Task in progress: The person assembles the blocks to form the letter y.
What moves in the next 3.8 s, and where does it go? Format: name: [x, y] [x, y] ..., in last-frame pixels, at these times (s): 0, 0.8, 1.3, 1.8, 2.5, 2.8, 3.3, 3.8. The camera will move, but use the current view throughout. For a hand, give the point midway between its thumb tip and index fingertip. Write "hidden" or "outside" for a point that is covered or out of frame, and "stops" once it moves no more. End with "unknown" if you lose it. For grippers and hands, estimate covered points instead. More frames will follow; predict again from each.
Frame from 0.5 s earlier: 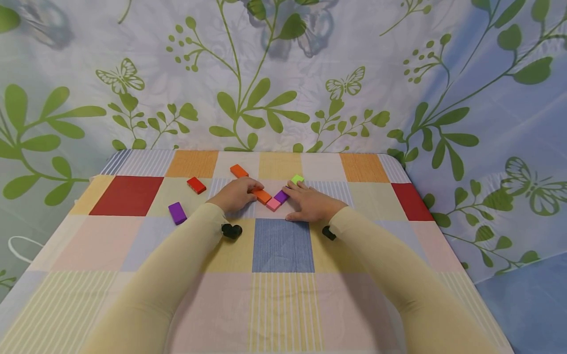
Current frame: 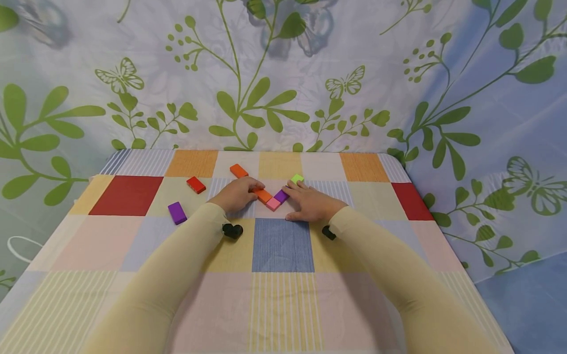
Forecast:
left hand: [264, 193] [264, 192] [264, 192] [264, 192] [264, 192] [257, 182] [244, 172] [240, 172]

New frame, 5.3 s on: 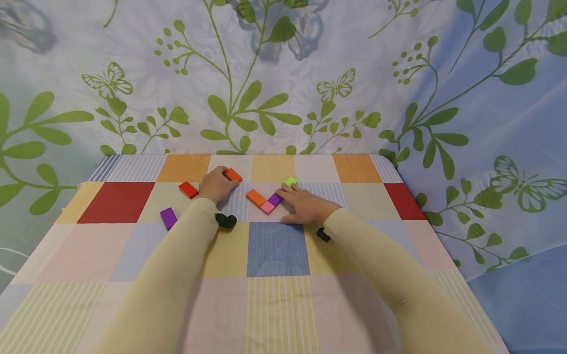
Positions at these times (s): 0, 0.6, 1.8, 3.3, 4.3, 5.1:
orange rectangular block: [233, 175] [232, 178] [239, 183] [241, 185] stops
left hand: [235, 177] [234, 179] [241, 185] stops

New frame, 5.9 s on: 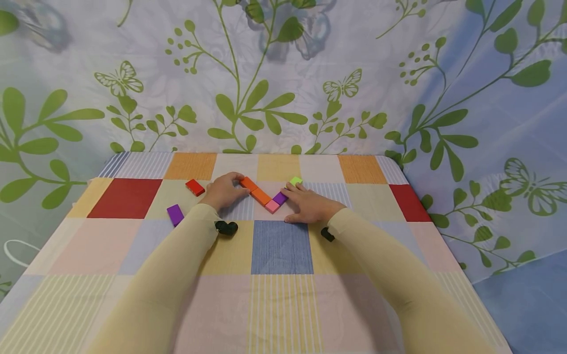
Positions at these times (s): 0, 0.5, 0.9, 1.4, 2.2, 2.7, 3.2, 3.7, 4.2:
left hand: [249, 185] [242, 183] [225, 184] [205, 185] [196, 188] [196, 188] [197, 188] [197, 188] [204, 186]

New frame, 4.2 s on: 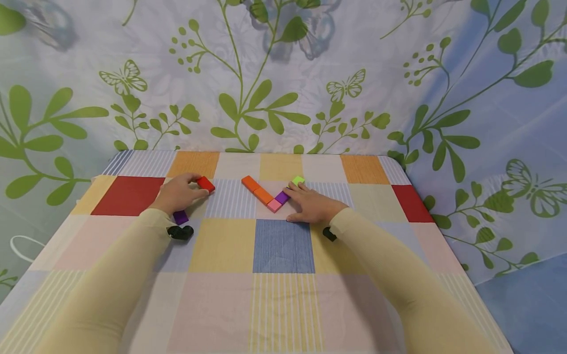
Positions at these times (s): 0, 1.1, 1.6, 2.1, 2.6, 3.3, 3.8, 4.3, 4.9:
red rectangular block: [206, 184] [235, 193] [247, 203] [254, 212] [261, 219] [264, 220] stops
left hand: [207, 185] [236, 192] [249, 203] [256, 213] [263, 219] [267, 220] stops

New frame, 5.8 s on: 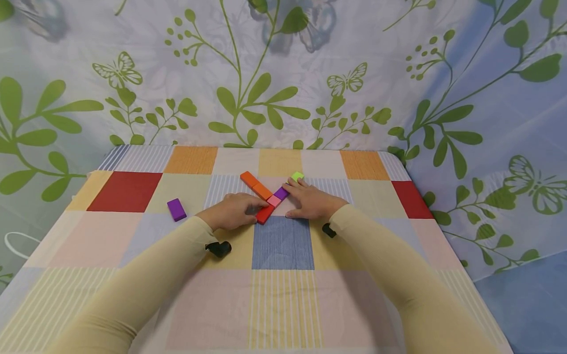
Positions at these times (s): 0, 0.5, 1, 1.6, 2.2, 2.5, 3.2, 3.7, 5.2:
purple rectangular block: [176, 209] [176, 209] [176, 209] [176, 209] [176, 209] [176, 208] [176, 210] [178, 209] [220, 224]

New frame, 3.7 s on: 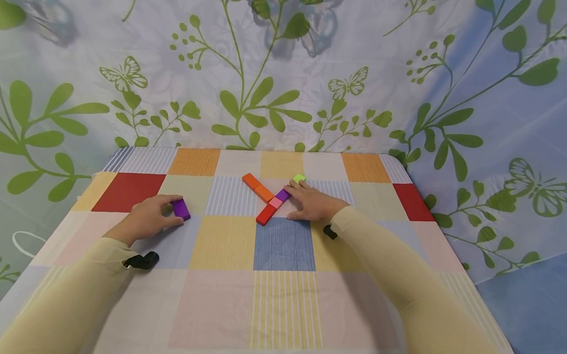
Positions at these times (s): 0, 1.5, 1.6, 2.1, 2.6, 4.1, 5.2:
purple rectangular block: [182, 209] [223, 224] [227, 226] [242, 234] [251, 234] [254, 231] [253, 230]
left hand: [186, 211] [227, 225] [231, 228] [247, 234] [256, 236] [256, 232] [256, 230]

